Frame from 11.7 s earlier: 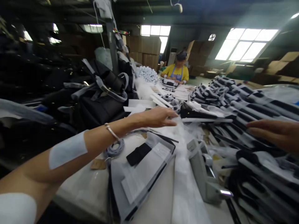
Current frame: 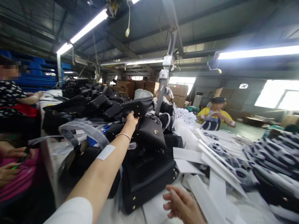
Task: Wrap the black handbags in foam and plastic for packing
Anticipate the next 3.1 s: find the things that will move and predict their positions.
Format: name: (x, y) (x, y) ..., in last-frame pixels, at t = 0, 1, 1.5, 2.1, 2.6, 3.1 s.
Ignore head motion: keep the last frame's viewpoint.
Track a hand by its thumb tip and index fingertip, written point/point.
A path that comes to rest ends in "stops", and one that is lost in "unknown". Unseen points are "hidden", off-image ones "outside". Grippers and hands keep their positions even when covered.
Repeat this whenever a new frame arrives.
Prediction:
black handbag with gold clasp: (149, 131) (163, 140) (207, 190) outside outside outside
left hand: (133, 107)/(135, 108) (160, 129)/(160, 127) (165, 148)/(160, 143) (159, 223)/(155, 205) outside outside
right hand: (168, 182)/(165, 180) (168, 142)/(163, 143) outside/(244, 207) unknown

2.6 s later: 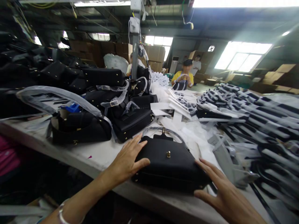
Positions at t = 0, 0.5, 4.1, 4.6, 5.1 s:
black handbag with gold clasp: (168, 162) (165, 159) hidden hidden (162, 157)
white foam sheet: hidden hidden (170, 90) (163, 91) (159, 157)
left hand: (150, 163)/(147, 143) (153, 173)/(162, 164) unknown
right hand: (196, 187)/(193, 161) (183, 177)/(166, 164) (178, 87)/(179, 84) (176, 99)/(175, 98) (168, 177)/(160, 168)

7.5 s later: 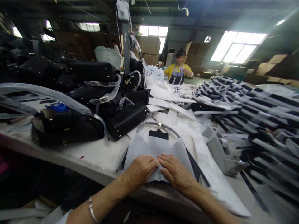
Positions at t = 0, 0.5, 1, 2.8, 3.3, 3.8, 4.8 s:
black handbag with gold clasp: (158, 157) (158, 157) (158, 159) (160, 157) (160, 158) (158, 163) (159, 166)
white foam sheet: (158, 157) (158, 157) (158, 158) (160, 162) (160, 165) (159, 169) (159, 167)
left hand: (156, 167)/(158, 168) (156, 168)/(157, 168) (160, 173)/(162, 168) (158, 141)/(154, 146) (151, 142)/(153, 144) (142, 140)/(146, 135) (159, 171)/(161, 170)

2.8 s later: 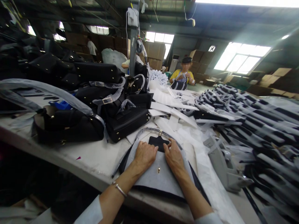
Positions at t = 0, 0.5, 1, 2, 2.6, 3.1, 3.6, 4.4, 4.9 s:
black handbag with gold clasp: (159, 165) (159, 166) (157, 172) (158, 174) (157, 172) (157, 172) (157, 169) stops
white foam sheet: (159, 170) (159, 173) (157, 178) (158, 176) (157, 174) (157, 172) (157, 170) stops
left hand: (158, 147)/(153, 152) (151, 148)/(152, 150) (142, 144)/(146, 140) (158, 180)/(160, 179) (155, 195)/(159, 184) (155, 193)/(158, 186) (155, 198)/(162, 182) (151, 183)/(166, 181) (154, 190)/(164, 181)
right hand: (166, 144)/(167, 139) (164, 146)/(165, 138) (161, 167)/(155, 162) (160, 178)/(158, 170) (160, 177)/(156, 172) (157, 173)/(158, 179) (159, 169)/(157, 172) (168, 183)/(160, 170) (172, 197)/(166, 173)

